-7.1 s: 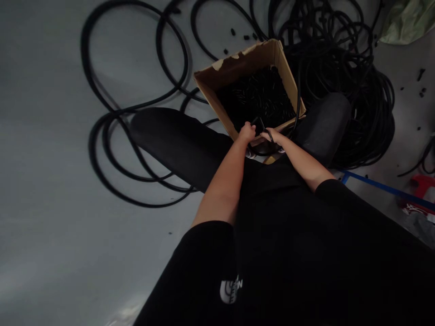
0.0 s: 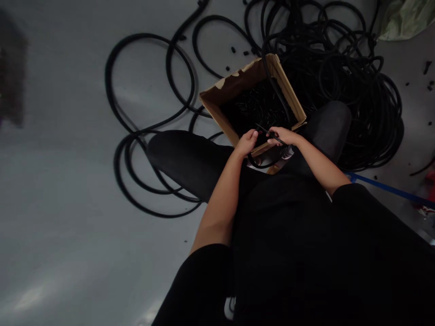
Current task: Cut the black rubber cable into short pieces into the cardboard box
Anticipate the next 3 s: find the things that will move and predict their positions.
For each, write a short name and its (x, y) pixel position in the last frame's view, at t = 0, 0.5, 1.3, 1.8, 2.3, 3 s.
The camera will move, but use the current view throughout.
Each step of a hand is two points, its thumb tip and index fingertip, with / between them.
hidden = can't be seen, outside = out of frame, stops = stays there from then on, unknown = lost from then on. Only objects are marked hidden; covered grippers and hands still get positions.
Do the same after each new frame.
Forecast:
left hand: (260, 127)/(262, 135) (257, 133)/(260, 137) (256, 139)/(257, 141) (259, 140)/(260, 140) (254, 137)/(256, 134) (255, 135)/(256, 135)

